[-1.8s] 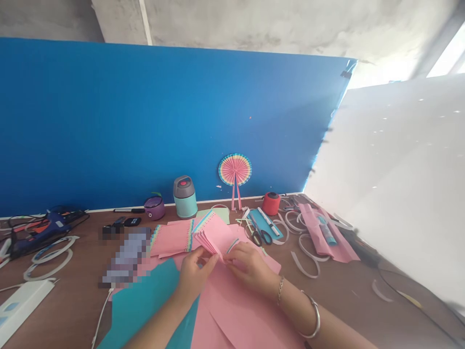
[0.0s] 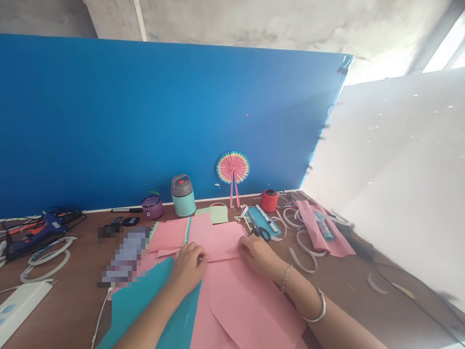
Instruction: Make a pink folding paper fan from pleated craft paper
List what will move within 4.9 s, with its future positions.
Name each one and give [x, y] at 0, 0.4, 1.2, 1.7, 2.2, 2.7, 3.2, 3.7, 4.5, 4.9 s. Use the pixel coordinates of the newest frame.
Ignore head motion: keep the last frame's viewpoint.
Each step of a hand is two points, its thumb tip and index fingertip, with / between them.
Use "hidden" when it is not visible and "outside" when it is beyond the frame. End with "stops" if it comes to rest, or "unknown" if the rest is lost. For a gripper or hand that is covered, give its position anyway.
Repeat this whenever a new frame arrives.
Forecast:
pink pleated paper with striped edge: [222, 252] [222, 252] [223, 252] [223, 252] [219, 246] [212, 240] [222, 239] [224, 253] stops
left hand: [204, 257]/[205, 262] [203, 256]/[204, 260] [202, 256]/[205, 257] [201, 259]/[216, 262] [189, 253]/[200, 246] [217, 252]/[218, 259] [209, 252]/[218, 246] [209, 261]/[214, 267] [203, 256]/[207, 259] [202, 255]/[206, 260]
right hand: [245, 250]/[241, 255] [245, 250]/[243, 255] [245, 250]/[242, 254] [249, 258]/[242, 265] [245, 252]/[237, 253] [227, 260]/[220, 261] [234, 257]/[221, 249] [243, 258]/[237, 264] [245, 251]/[240, 255] [245, 251]/[241, 254]

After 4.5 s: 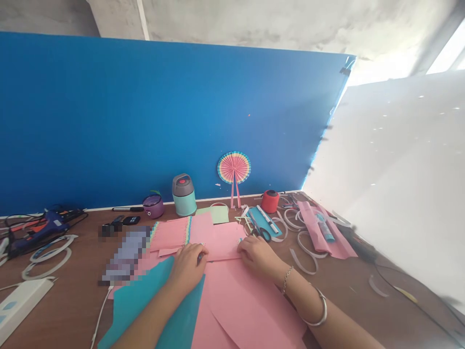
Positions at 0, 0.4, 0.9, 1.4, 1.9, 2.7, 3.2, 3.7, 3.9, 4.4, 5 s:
pink pleated paper with striped edge: [222, 253] [223, 253] [224, 252] [222, 253] [217, 240] [223, 240] [223, 254] stops
left hand: [203, 255]/[208, 259] [203, 255]/[206, 260] [204, 257]/[217, 255] [194, 260]/[210, 266] [200, 256]/[209, 257] [211, 254]/[220, 247] [210, 262]/[214, 269] [207, 260]/[213, 264] [207, 260]/[212, 267] [205, 261]/[208, 270] [204, 261]/[207, 268]
right hand: [246, 251]/[240, 255] [245, 251]/[241, 255] [246, 253]/[236, 253] [249, 258]/[242, 263] [239, 249]/[232, 249] [234, 258]/[222, 249] [243, 260]/[235, 265] [246, 253]/[240, 259] [247, 254]/[242, 261] [249, 260]/[247, 266] [249, 258]/[247, 266]

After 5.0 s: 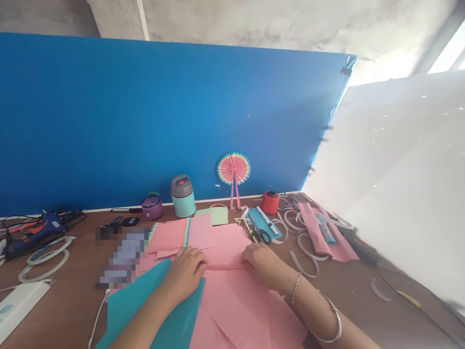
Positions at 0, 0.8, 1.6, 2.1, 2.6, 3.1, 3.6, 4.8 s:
pink pleated paper with striped edge: [224, 260] [224, 259] [227, 258] [225, 258] [222, 258] [223, 258] [216, 243] [221, 260]
left hand: [203, 263]/[206, 271] [202, 261]/[208, 262] [212, 266]/[224, 264] [211, 262]/[222, 265] [211, 272]/[224, 268] [197, 269]/[205, 276] [202, 259]/[209, 264] [209, 268]/[210, 280]
right hand: [249, 261]/[247, 268] [248, 255]/[246, 262] [248, 257]/[244, 261] [249, 258]/[244, 260] [242, 265]/[230, 266] [252, 267]/[251, 272] [243, 260]/[236, 259] [246, 264]/[232, 267]

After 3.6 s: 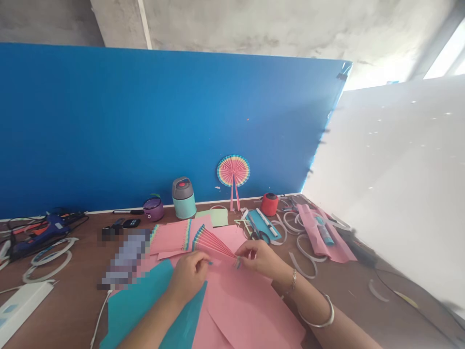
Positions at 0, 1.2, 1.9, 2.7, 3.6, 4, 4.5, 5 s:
pink pleated paper with striped edge: [217, 244] [221, 261] [222, 262] [225, 260] [217, 253] [213, 241] [218, 239] [224, 260]
left hand: [202, 260]/[210, 265] [209, 269]/[210, 281] [199, 266]/[206, 269] [196, 274]/[224, 262] [187, 256]/[202, 246] [214, 259]/[218, 251] [207, 253]/[212, 250] [213, 265]/[218, 269]

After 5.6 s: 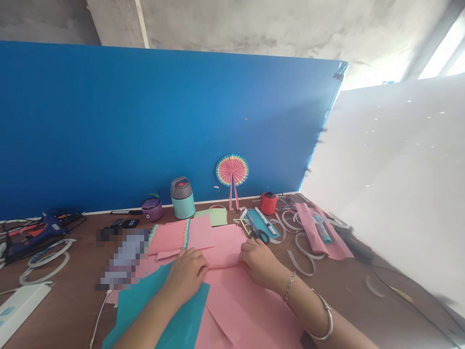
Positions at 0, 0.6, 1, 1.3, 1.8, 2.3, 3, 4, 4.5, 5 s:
pink pleated paper with striped edge: [222, 260] [222, 259] [222, 259] [221, 258] [222, 256] [223, 257] [211, 246] [222, 261] stops
left hand: [205, 265]/[208, 274] [201, 262]/[207, 268] [201, 260]/[206, 264] [200, 260]/[205, 263] [200, 269]/[226, 259] [192, 264]/[208, 270] [213, 257]/[215, 263] [211, 267]/[215, 274] [205, 265]/[208, 275] [203, 265]/[209, 275]
right hand: [250, 263]/[247, 268] [249, 257]/[244, 262] [246, 254]/[241, 257] [246, 253]/[241, 256] [242, 261]/[229, 260] [252, 262]/[246, 267] [234, 261]/[224, 253] [239, 264]/[232, 269] [246, 263]/[243, 266] [246, 262]/[241, 266]

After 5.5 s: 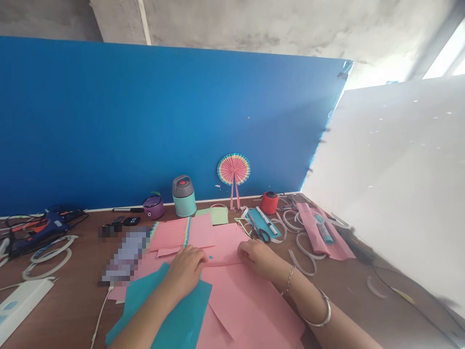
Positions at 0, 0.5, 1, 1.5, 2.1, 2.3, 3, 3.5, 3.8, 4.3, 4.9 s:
pink pleated paper with striped edge: [222, 258] [225, 259] [226, 258] [223, 257] [221, 257] [221, 257] [219, 238] [207, 249] [213, 254] [216, 255] [216, 259]
left hand: [200, 261]/[208, 267] [210, 265]/[215, 267] [212, 261]/[216, 267] [205, 260]/[209, 263] [205, 263]/[223, 262] [200, 262]/[216, 267] [190, 249]/[193, 248] [216, 250]/[223, 256] [221, 258]/[230, 258] [223, 257]/[233, 260] [216, 252]/[220, 254]
right hand: [246, 257]/[240, 260] [246, 259]/[240, 262] [243, 258]/[241, 266] [244, 254]/[242, 260] [239, 262]/[225, 262] [243, 260]/[231, 263] [242, 248]/[238, 250] [227, 267]/[221, 265] [223, 264]/[221, 266] [221, 263]/[218, 269] [225, 263]/[227, 271]

